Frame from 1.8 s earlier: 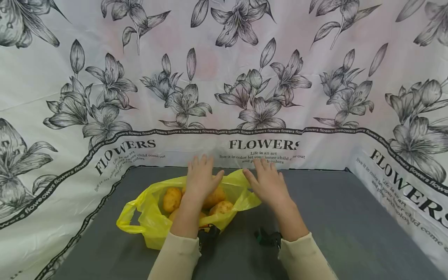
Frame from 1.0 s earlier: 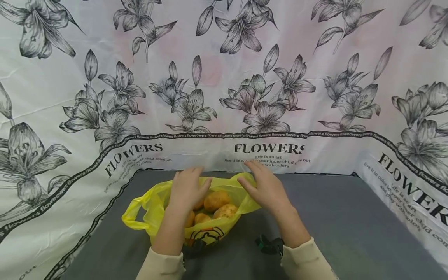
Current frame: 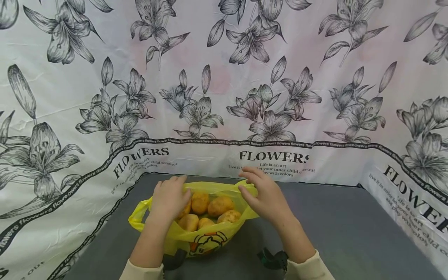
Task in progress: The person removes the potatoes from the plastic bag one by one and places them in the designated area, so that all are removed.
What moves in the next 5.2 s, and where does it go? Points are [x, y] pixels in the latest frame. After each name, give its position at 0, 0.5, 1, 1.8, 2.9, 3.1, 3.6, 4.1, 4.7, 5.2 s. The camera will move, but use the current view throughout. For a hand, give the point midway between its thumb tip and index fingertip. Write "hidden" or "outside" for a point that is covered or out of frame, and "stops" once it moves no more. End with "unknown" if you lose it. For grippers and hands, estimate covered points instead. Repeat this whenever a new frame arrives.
pale speckled potato: [229, 217] [229, 217] [229, 217] [229, 217] [228, 217] [228, 218] [230, 214] [229, 212] [234, 205] [243, 197]
left hand: [193, 182] [178, 184] [168, 191] [167, 190] [170, 188] [171, 189] [172, 187] [170, 186] [165, 185] [164, 185]
right hand: [241, 181] [231, 192] [225, 202] [233, 215] [236, 217] [236, 216] [237, 212] [236, 209] [242, 202] [252, 194]

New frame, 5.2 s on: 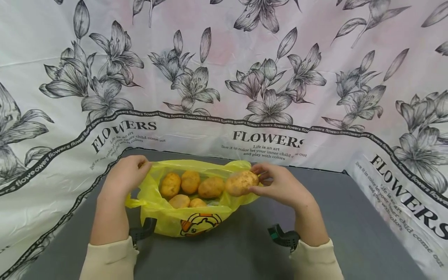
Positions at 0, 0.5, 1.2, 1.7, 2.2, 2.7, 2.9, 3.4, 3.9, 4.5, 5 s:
pale speckled potato: [242, 184] [253, 176] [270, 170] [276, 169] [277, 171] [275, 174] [274, 176] [269, 182] [267, 184] [266, 185] [265, 187]
right hand: [252, 181] [265, 175] [280, 169] [287, 168] [287, 170] [285, 173] [283, 175] [279, 181] [276, 181] [275, 184] [274, 185]

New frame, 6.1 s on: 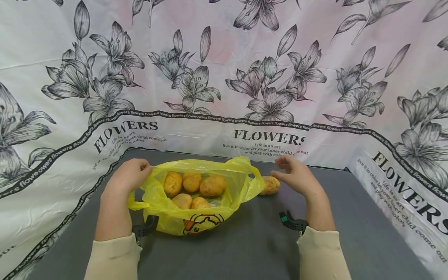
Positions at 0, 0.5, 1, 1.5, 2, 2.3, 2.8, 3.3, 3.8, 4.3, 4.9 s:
oblong yellow potato: [200, 203] [200, 203] [200, 203] [200, 203] [200, 203] [200, 203] [207, 205] [209, 205] [210, 205] [211, 205] [211, 197]
right hand: [275, 166] [271, 162] [258, 166] [245, 172] [228, 182] [220, 189] [214, 200] [213, 204] [213, 203] [215, 202] [218, 192]

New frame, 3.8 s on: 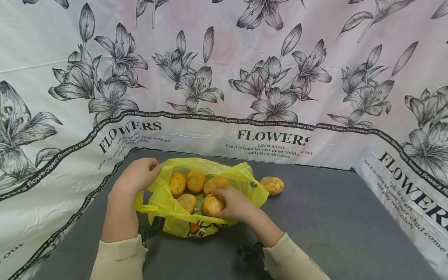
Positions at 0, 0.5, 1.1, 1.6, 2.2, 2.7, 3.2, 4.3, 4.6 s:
oblong yellow potato: [213, 205] [214, 205] [214, 197] [216, 190] [225, 181] [235, 175] [249, 168] [271, 161] [278, 160]
right hand: [216, 204] [218, 202] [221, 193] [225, 183] [236, 174] [248, 167] [261, 160] [285, 154] [292, 153]

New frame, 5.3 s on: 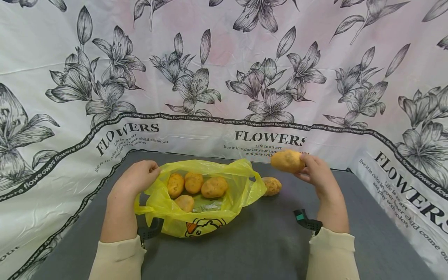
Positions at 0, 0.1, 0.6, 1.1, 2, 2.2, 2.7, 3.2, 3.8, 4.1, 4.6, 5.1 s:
oblong yellow potato: [288, 161] [289, 163] [294, 169] [296, 175] [295, 184] [295, 185] [295, 188] [295, 189] stops
right hand: [301, 154] [301, 156] [306, 162] [307, 169] [307, 178] [306, 179] [305, 182] [302, 181] [303, 180] [303, 180] [302, 179] [302, 174]

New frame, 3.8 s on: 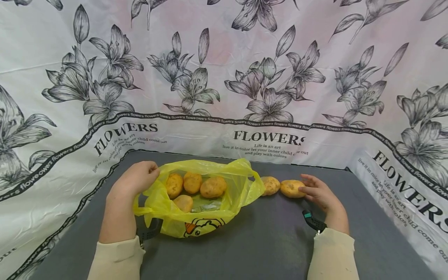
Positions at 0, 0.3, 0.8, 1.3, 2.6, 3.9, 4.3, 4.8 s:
right hand: [302, 179] [302, 180] [301, 179] [302, 174] [260, 159] [232, 171] [225, 177] [220, 182]

